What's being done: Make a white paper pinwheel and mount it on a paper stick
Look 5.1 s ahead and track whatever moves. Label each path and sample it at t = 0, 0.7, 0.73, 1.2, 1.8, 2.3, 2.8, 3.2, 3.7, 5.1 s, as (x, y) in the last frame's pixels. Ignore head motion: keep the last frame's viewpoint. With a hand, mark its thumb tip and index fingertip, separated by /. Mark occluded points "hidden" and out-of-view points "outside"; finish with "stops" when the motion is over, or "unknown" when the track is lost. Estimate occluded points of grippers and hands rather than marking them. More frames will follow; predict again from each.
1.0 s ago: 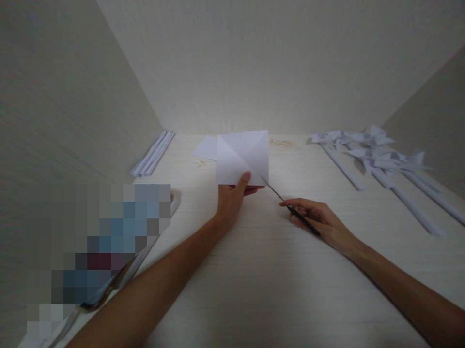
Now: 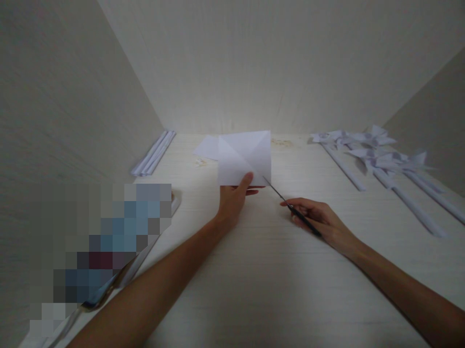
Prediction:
left hand: (253, 174)/(250, 166) (252, 173)/(250, 168) (252, 173)/(250, 168) (253, 173)/(250, 168) (253, 173)/(252, 169) (253, 174)/(252, 172) (253, 173)/(252, 172) (253, 174)/(252, 172) (254, 174)/(253, 172) (260, 176)/(259, 175)

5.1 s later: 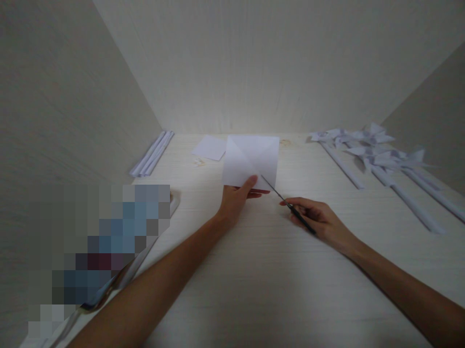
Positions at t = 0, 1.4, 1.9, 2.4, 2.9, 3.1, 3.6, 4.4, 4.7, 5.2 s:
creased white paper square: (251, 162) (255, 164) (257, 165) (261, 166) (262, 166) (263, 168) (262, 168) (264, 169) (260, 166) (239, 154)
black-handled scissors: (289, 205) (289, 204) (289, 205) (290, 205) (290, 205) (290, 206) (290, 205) (299, 206) (297, 207) (291, 206)
left hand: (258, 176)/(257, 175) (262, 179)/(262, 180) (263, 180)/(264, 182) (266, 182)/(267, 184) (267, 183)/(267, 184) (268, 183)/(268, 184) (266, 183)/(266, 182) (258, 185)/(257, 179) (258, 182)/(256, 180) (250, 173)/(244, 168)

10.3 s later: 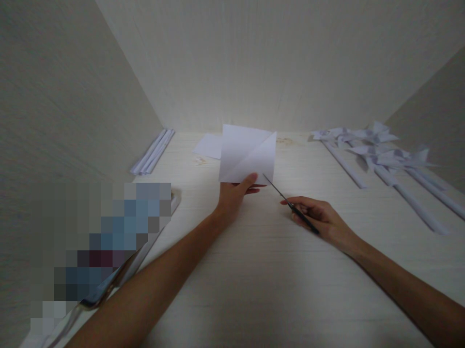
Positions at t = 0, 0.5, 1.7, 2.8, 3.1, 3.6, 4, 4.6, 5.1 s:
creased white paper square: (248, 155) (253, 158) (252, 158) (258, 162) (257, 162) (257, 162) (259, 164) stops
left hand: (258, 175)/(254, 165) (262, 177)/(261, 172) (262, 178)/(258, 168) (267, 182)/(265, 177) (267, 181)/(263, 177) (267, 182)/(265, 177) (269, 183)/(266, 180) stops

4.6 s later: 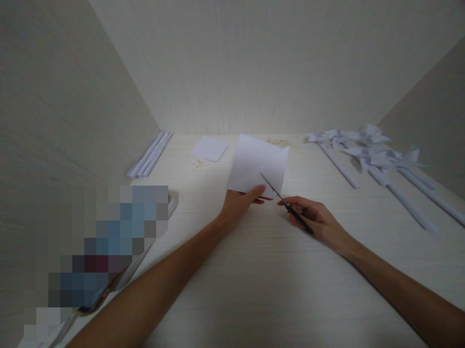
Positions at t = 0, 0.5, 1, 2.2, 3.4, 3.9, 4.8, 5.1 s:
creased white paper square: (257, 166) (257, 167) (257, 167) (298, 213) (237, 156) (238, 156) (242, 156) (242, 157)
black-handled scissors: (287, 205) (287, 205) (287, 205) (264, 175) (289, 204) stops
left hand: (266, 187)/(264, 184) (266, 186)/(264, 183) (267, 186)/(264, 183) (277, 211)/(271, 213) (247, 173)/(242, 174) (248, 173)/(245, 172) (252, 175)/(248, 174) (252, 175)/(248, 174)
right hand: (286, 214)/(278, 206) (286, 215)/(277, 207) (286, 214)/(277, 206) (291, 215)/(288, 218) (286, 212)/(279, 202) stops

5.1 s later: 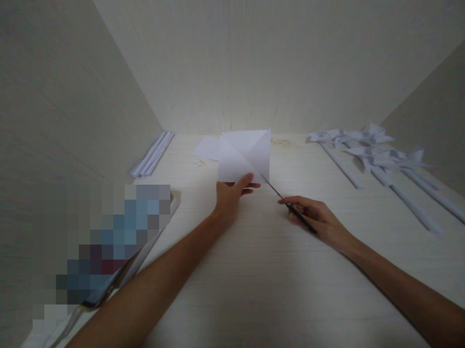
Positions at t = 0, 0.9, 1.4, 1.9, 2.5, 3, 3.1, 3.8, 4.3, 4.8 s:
creased white paper square: (244, 157) (244, 155) (244, 155) (244, 156) (244, 157) (244, 158) (245, 159) (253, 162) stops
left hand: (254, 175)/(250, 173) (254, 175)/(250, 174) (254, 175)/(250, 175) (253, 175)/(250, 175) (253, 175)/(250, 176) (255, 175)/(253, 177) (257, 175)/(255, 178) (263, 180)/(261, 187) stops

